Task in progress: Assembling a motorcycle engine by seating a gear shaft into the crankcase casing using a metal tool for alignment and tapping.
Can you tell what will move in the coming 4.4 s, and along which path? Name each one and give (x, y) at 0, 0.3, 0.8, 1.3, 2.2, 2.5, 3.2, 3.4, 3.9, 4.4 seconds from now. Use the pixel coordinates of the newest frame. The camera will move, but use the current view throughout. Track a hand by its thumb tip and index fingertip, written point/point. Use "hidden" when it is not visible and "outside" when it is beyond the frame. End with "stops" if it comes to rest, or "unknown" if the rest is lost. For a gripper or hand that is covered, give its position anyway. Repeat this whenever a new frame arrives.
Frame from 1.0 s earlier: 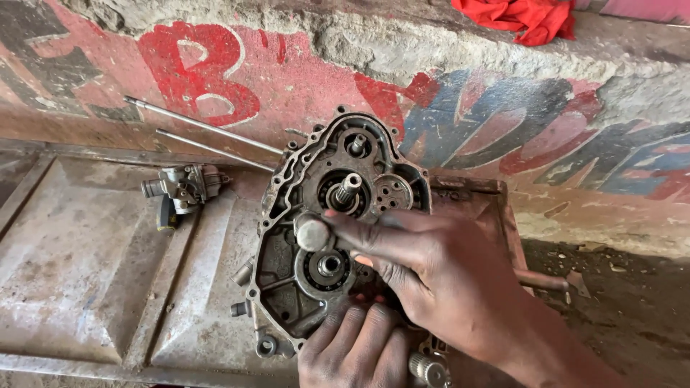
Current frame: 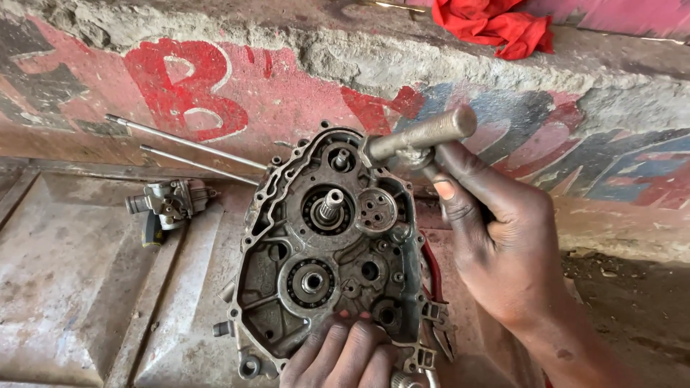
T-shaped metal hammer: (418, 153) (402, 170) (411, 169) (397, 186) (434, 184) (435, 184) (438, 187) (439, 186) (434, 185) (436, 190)
left hand: (406, 348)/(395, 357) (407, 347)/(390, 355) (390, 342)/(389, 356) (395, 349)/(393, 357) (426, 378)/(397, 357) (428, 379)/(398, 355) (419, 369)/(396, 354) (406, 357)/(396, 355) (397, 351)/(396, 355) (242, 221)/(225, 204)
right hand: (438, 188)/(436, 141) (440, 212)/(423, 156) (434, 219)/(417, 162) (419, 212)/(409, 172) (397, 214)/(413, 197) (397, 213)/(447, 226) (405, 211)/(421, 239) (405, 209)/(434, 243) (404, 205)/(418, 224) (403, 213)/(415, 239)

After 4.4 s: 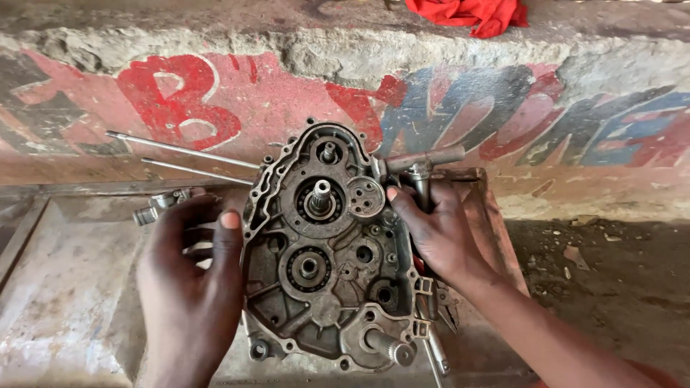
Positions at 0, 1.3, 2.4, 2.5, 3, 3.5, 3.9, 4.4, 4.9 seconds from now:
left hand: (241, 219)/(225, 205) (267, 220)/(267, 206) (256, 220)/(265, 213) (264, 220)/(242, 195) (340, 214)/(325, 108) (341, 217)/(329, 118) (331, 225)/(310, 102) (245, 215)/(238, 197) (269, 212)/(277, 213)
right hand: (392, 197)/(406, 221) (402, 182)/(419, 219) (389, 190)/(408, 220) (389, 189)/(412, 221) (389, 188)/(416, 218) (389, 188)/(413, 218) (387, 191)/(410, 218) (389, 189)/(406, 218) (388, 185)/(417, 213)

